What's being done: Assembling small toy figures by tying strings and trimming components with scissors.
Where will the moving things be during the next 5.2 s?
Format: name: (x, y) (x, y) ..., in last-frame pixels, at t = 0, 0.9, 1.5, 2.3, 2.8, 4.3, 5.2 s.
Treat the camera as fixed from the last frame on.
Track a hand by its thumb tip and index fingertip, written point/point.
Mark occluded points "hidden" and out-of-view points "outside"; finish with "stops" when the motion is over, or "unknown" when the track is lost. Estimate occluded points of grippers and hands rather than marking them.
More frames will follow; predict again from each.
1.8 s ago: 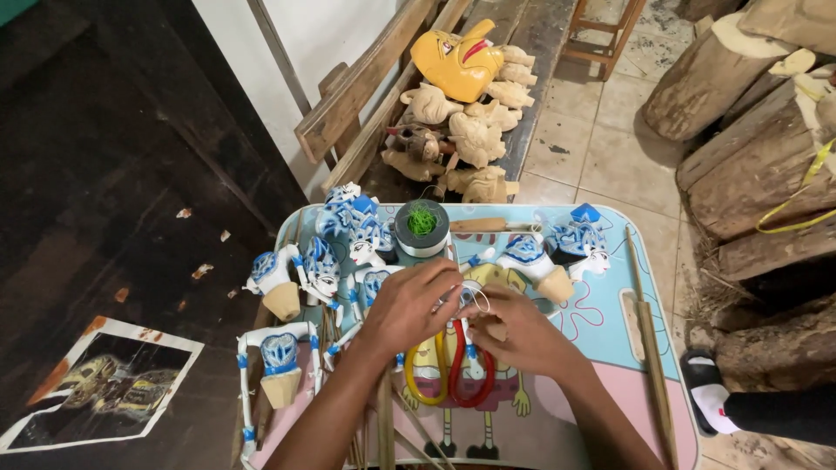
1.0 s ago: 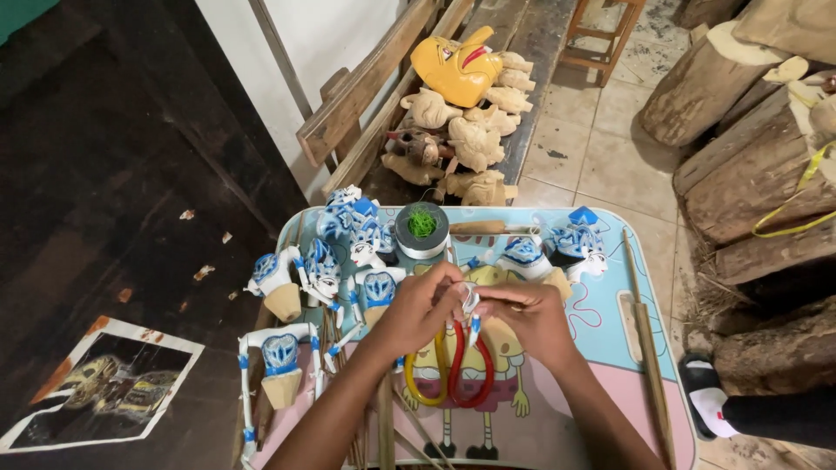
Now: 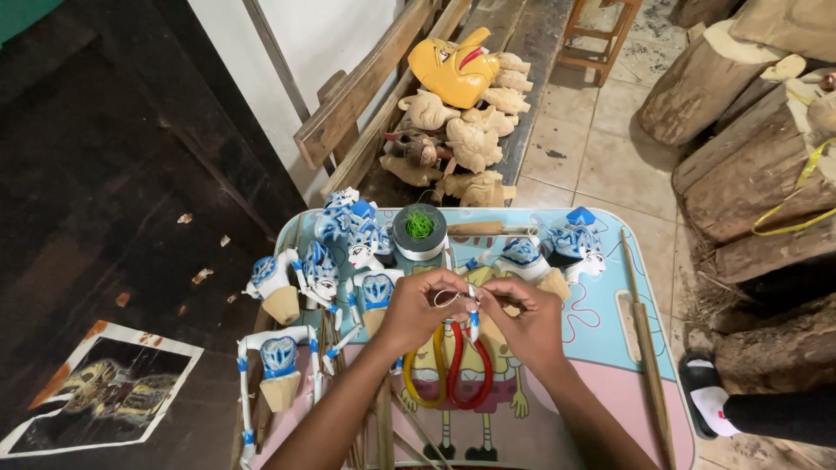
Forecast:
white and blue jointed puppet arm: (473, 308) (456, 304) (464, 297) (451, 284) (451, 281) (445, 275) (454, 293)
thin white string: (448, 298) (455, 287) (470, 283) (467, 293) (470, 293) (460, 274) (495, 281)
left hand: (473, 304)/(470, 288) (466, 294)/(462, 286) (471, 298)/(469, 267) (437, 264)/(445, 261) (432, 257)/(440, 253) (431, 264)/(438, 261) (465, 291)/(472, 285)
right hand: (477, 292)/(476, 293) (507, 274)/(502, 280) (501, 278)/(500, 278) (494, 282)/(490, 285) (492, 293)/(486, 297) (514, 276)/(509, 278) (541, 260)/(532, 263)

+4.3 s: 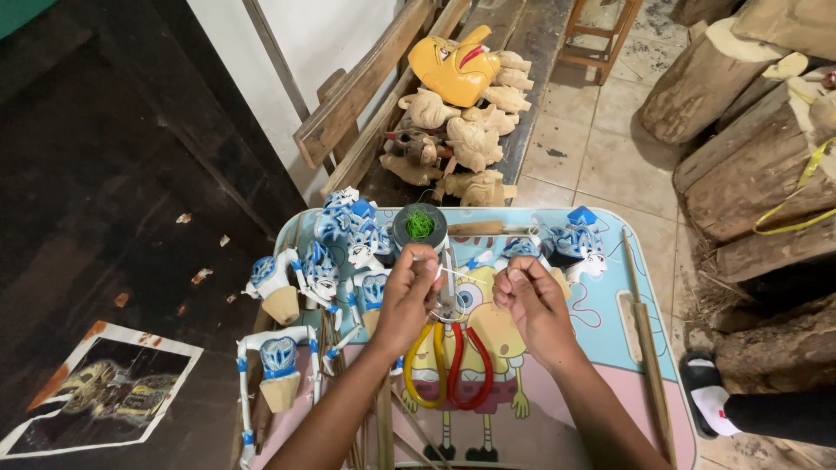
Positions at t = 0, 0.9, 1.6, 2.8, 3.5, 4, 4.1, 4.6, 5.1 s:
white and blue jointed puppet arm: (444, 274) (453, 292) (484, 292) (517, 299) (514, 296) (492, 291) (491, 290) (477, 288) (474, 284)
thin white string: (460, 273) (495, 280) hidden hidden hidden hidden hidden hidden (441, 301)
left hand: (430, 262)/(437, 260) (465, 289)/(471, 284) (477, 297)/(484, 284) (485, 306)/(488, 270) (465, 290)/(479, 284) (469, 285)/(476, 279) stops
right hand: (514, 274)/(509, 277) (541, 258)/(532, 261) (486, 285)/(483, 283) (490, 283)/(489, 285) (490, 283)/(485, 286) (524, 270)/(520, 259) (521, 276)/(521, 268) (495, 294)/(487, 281) (476, 290)/(486, 274)

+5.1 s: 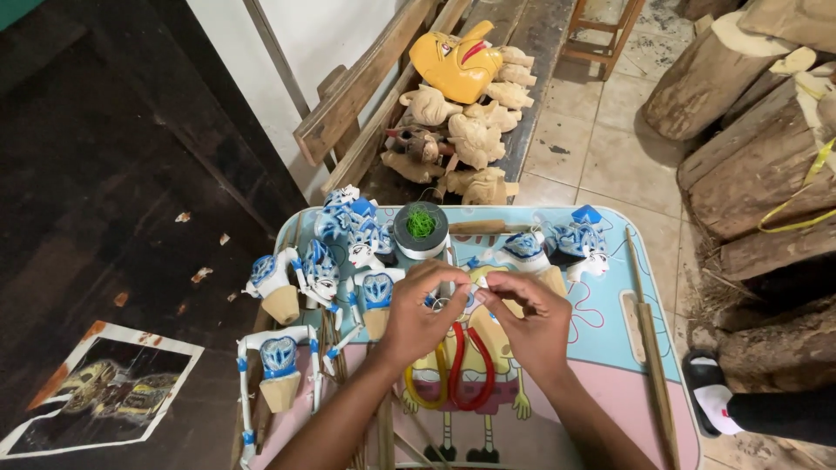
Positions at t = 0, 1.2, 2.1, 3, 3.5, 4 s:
thin white string: (441, 303) (441, 304) (443, 302) (444, 303) (460, 311) (459, 313)
right hand: (477, 293)/(487, 276) (475, 297)/(485, 282) (478, 295)/(488, 280) (473, 300)/(484, 285) (473, 306)/(488, 275) (469, 310)/(481, 281)

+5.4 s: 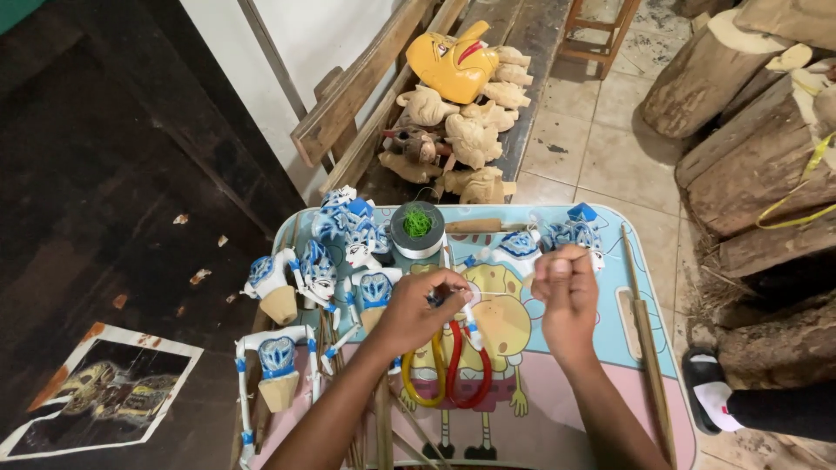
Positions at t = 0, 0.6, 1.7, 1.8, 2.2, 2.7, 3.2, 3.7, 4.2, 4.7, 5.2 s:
white and blue jointed puppet arm: (469, 317) (460, 313) (455, 288) (462, 291) (471, 291) stops
thin white string: (503, 286) (477, 297) hidden hidden hidden hidden hidden hidden hidden hidden hidden
left hand: (466, 294)/(472, 288) (471, 298)/(478, 290) (466, 294)/(451, 264) (468, 293)/(457, 262) (473, 302)/(472, 274) (472, 298)/(473, 283) stops
right hand: (565, 258)/(555, 262) (484, 301)/(475, 294) (474, 304)/(466, 295) (474, 305)/(466, 296) (476, 300)/(472, 289) (482, 301)/(480, 291) (481, 302)/(477, 292) stops

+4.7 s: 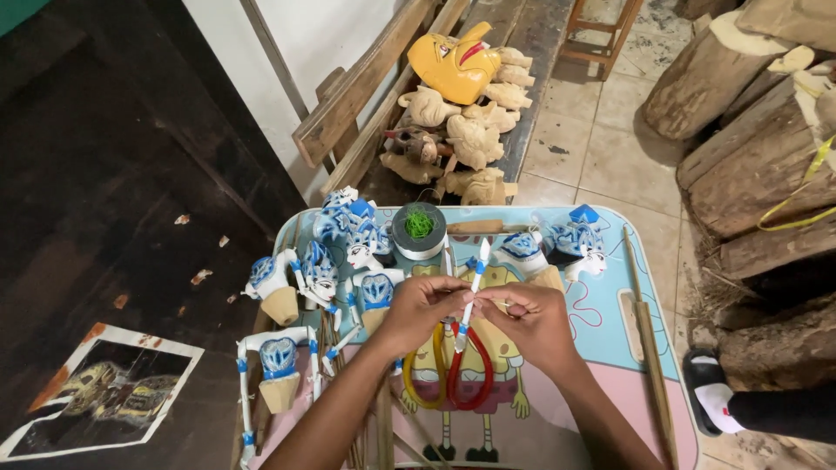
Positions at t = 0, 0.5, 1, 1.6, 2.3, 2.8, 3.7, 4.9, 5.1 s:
white and blue jointed puppet arm: (472, 295) (474, 298) (487, 280) (490, 280) (490, 292) (451, 271) (466, 283) (446, 266) (448, 267)
left hand: (472, 296)/(476, 289) (474, 301)/(475, 290) (477, 312)/(488, 292) (470, 298)/(473, 289) (469, 289)/(477, 286) (456, 283)/(458, 283) (468, 296)/(469, 296) (445, 279)/(448, 280) (447, 279)/(448, 280)
right hand: (479, 306)/(471, 294) (482, 308)/(473, 295) (486, 300)/(481, 296) (477, 304)/(473, 307) (469, 304)/(465, 294) (466, 309)/(461, 304) (484, 292)/(488, 294) (513, 285)/(515, 300) (487, 295)/(489, 297)

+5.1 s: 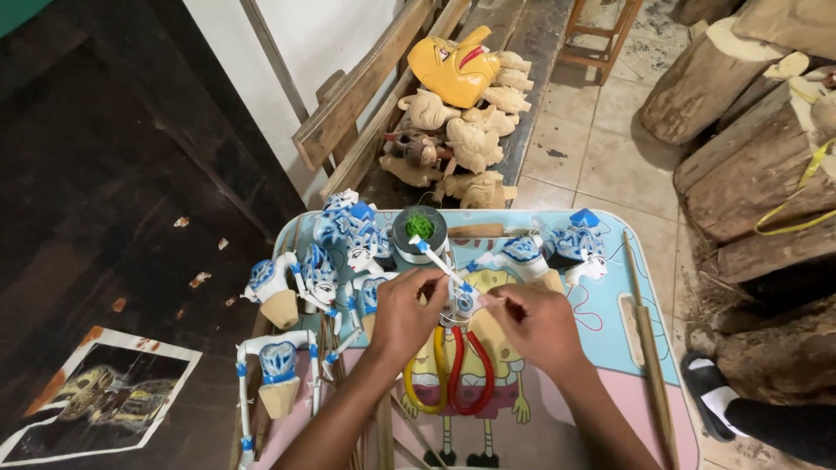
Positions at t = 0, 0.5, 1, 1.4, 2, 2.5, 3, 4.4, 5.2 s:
white and blue jointed puppet arm: (448, 269) (446, 264) (453, 270) (444, 264) (458, 276) (466, 273) (469, 322) (465, 317) (462, 304)
left hand: (447, 281)/(448, 282) (448, 277)/(452, 278) (459, 286)/(463, 287) (452, 279)/(455, 279) (468, 295)/(473, 296) (466, 310)/(464, 304) (466, 307)/(470, 297) (467, 303)/(471, 300) (462, 300)/(461, 299)
right hand: (486, 298)/(488, 300) (470, 306)/(470, 285) (470, 300)/(465, 297) (470, 310)/(466, 306) (476, 300)/(473, 296) (482, 303)/(464, 305) (485, 302)/(467, 297) (473, 297)/(473, 295) (468, 317)/(472, 313)

